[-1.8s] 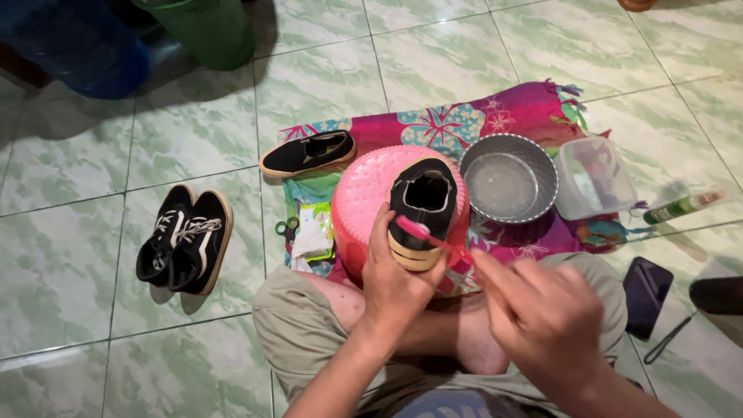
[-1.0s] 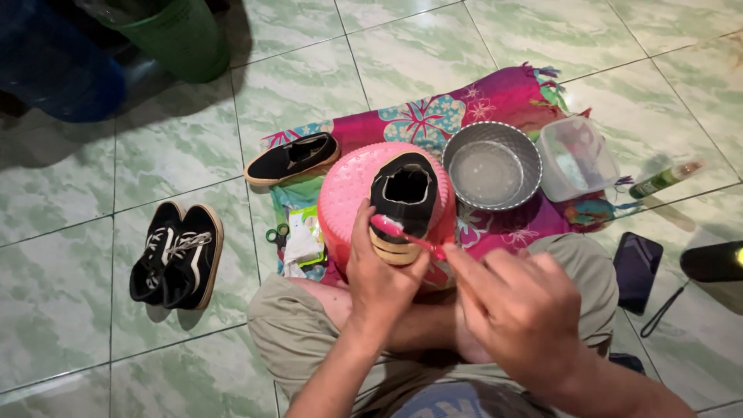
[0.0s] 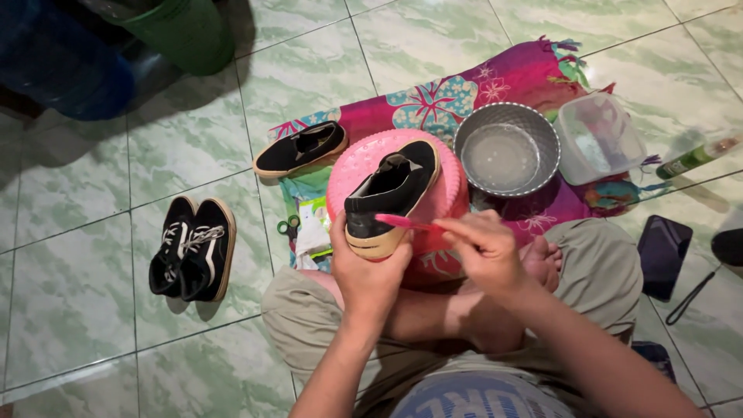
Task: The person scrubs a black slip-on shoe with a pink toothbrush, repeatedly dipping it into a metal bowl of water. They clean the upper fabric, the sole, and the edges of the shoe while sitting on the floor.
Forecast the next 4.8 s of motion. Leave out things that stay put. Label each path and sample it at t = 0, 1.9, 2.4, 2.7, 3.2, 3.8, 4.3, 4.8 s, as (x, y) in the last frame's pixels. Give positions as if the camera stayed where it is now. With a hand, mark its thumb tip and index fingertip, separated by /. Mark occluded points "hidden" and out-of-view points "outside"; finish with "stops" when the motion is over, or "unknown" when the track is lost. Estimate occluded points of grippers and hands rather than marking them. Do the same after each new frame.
pink toothbrush: (418, 225) hidden hidden hidden hidden (410, 237) (422, 228) (445, 246)
left hand: (412, 235)/(350, 205) (416, 242)/(352, 207) (418, 239)/(353, 202) (415, 239)/(351, 203) (414, 239)/(349, 202) (411, 246)/(346, 204) (417, 243)/(352, 202) (425, 246)/(351, 199)

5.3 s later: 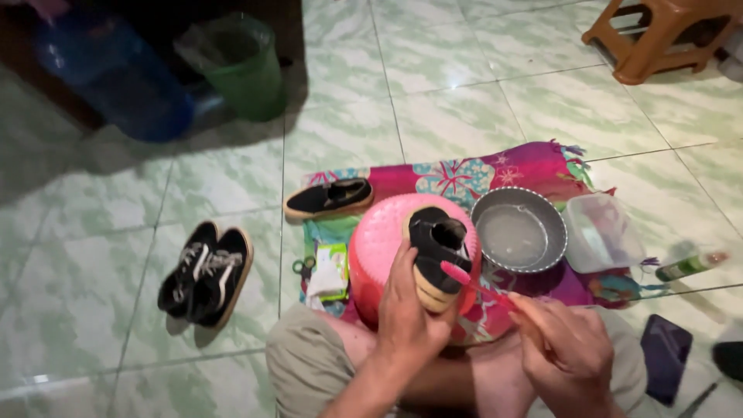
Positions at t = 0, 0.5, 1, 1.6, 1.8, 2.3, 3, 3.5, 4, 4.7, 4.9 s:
black slip-on shoe: (438, 255) (428, 254) (429, 254) (424, 252) (423, 254) (417, 248) (402, 246) (396, 249) (418, 226) (415, 222) (416, 230)
pink toothbrush: (483, 289) (486, 322) (477, 310) (448, 280) (464, 318) (465, 287) (437, 298) (455, 281) (542, 243) stops
left hand: (458, 294)/(412, 251) (446, 297)/(416, 257) (427, 315)/(414, 264) (448, 301)/(407, 261) (445, 303)/(399, 258) (441, 291)/(392, 251) (420, 292)/(366, 247) (407, 287)/(353, 257) (397, 252)/(371, 232) (396, 256)/(348, 210) (401, 267)/(355, 223)
right hand: (521, 315)/(513, 302) (549, 362)/(514, 329) (533, 346)/(501, 315) (497, 323)/(468, 292) (522, 360)/(489, 323) (518, 336)/(491, 303) (486, 316)/(460, 304) (482, 302)/(472, 290) (549, 252)/(551, 256) (543, 267)/(544, 261) (550, 267)/(550, 253)

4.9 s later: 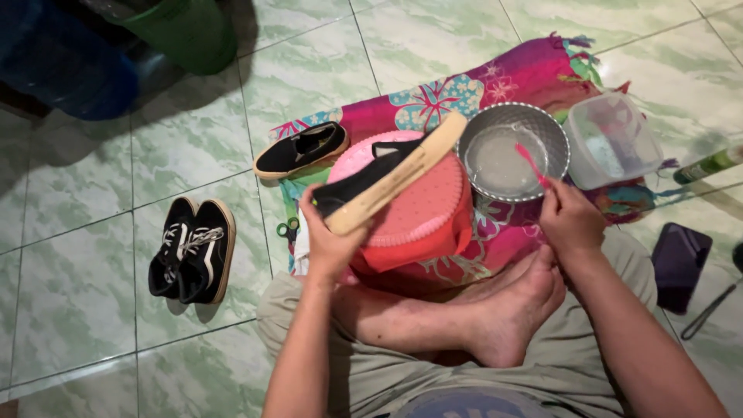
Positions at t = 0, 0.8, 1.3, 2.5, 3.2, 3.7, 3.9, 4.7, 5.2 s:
pink toothbrush: (536, 170) (413, 201) (422, 169) (411, 203) (413, 155) (409, 152) (411, 193) (415, 175) (410, 240)
left hand: (375, 221)/(315, 179) (388, 233)/(336, 209) (383, 228)/(333, 209) (392, 232)/(341, 215) (394, 230)/(348, 219) (396, 232)/(351, 221) (397, 230)/(352, 220) (396, 226)/(345, 218) (398, 246)/(351, 208)
right hand: (548, 190)/(547, 174) (448, 235)/(423, 220) (457, 206)/(435, 192) (446, 238)/(424, 218) (435, 196)/(423, 177) (428, 192)/(418, 174) (433, 226)/(422, 209) (434, 208)/(423, 193) (441, 271)/(421, 254)

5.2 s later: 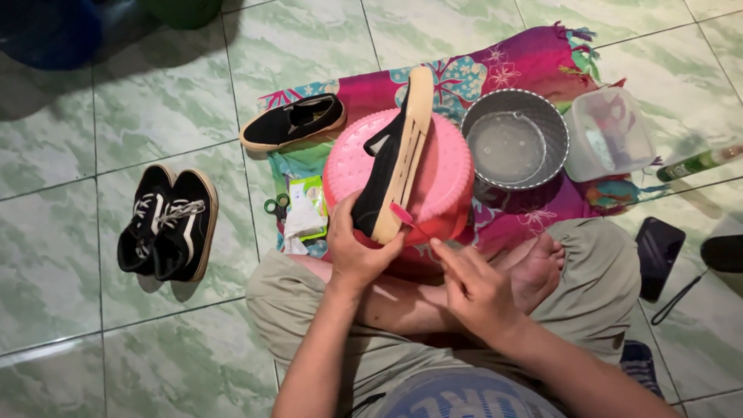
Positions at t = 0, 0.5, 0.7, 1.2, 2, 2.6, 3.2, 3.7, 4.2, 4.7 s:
pink toothbrush: (419, 229) (420, 212) (414, 227) (413, 238) (419, 217) (443, 142) (533, 164) (527, 154) (539, 147) (425, 203)
left hand: (405, 234)/(359, 192) (401, 234)/(350, 190) (399, 232)/(353, 191) (406, 238)/(348, 192) (407, 233)/(363, 190) (404, 238)/(361, 194) (395, 174)/(394, 162) (416, 166)/(405, 164) (393, 141)/(389, 138) (381, 143)/(394, 141)
right hand: (448, 261)/(432, 243) (452, 244)/(435, 225) (457, 251)/(433, 233) (459, 265)/(433, 245) (465, 243)/(440, 234) (482, 157)/(467, 151) (544, 177)/(545, 179) (541, 170)/(535, 162) (547, 178)/(546, 162) (457, 231)/(440, 211)

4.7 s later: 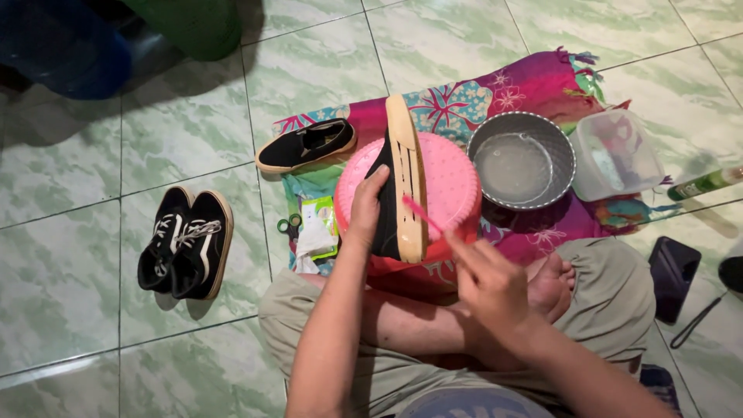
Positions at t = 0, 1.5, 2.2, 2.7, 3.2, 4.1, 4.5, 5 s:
pink toothbrush: (432, 224) (431, 197) (434, 159) (453, 236) (424, 162) (426, 222) (409, 148) (428, 211)
right hand: (464, 252)/(447, 232) (465, 220)/(446, 210) (458, 184)/(448, 172) (495, 272)/(474, 253) (464, 197)/(440, 181) (471, 249)/(444, 231) (442, 176)/(418, 159) (469, 249)/(444, 227)

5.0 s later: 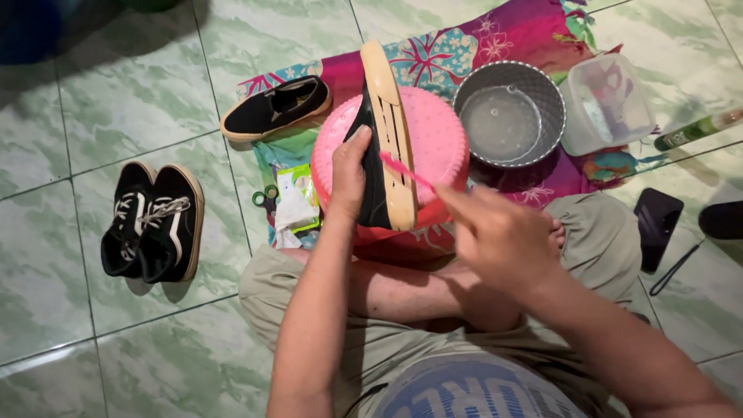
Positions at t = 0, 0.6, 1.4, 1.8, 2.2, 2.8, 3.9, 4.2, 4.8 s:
black slip-on shoe: (382, 138) (384, 138) (383, 139) (383, 140) (384, 137) (384, 137) (372, 118) stops
pink toothbrush: (416, 178) (423, 154) (421, 222) (422, 201) (441, 247) (437, 238) (439, 199) (422, 193) (432, 193)
left hand: (372, 128)/(385, 136) (371, 129)/(382, 139) (370, 128)/(380, 141) (372, 126)/(382, 143) (372, 126)/(380, 144) (369, 122)/(380, 134) (341, 102)/(358, 97) (338, 103)/(355, 100) (345, 101)/(363, 100)
right hand: (461, 217)/(433, 195) (460, 183)/(441, 171) (464, 250)/(438, 234) (470, 228)/(445, 216) (480, 253)/(461, 240) (448, 234)/(444, 226) (465, 210)/(451, 197) (449, 194)/(440, 186) (458, 193)/(447, 187)

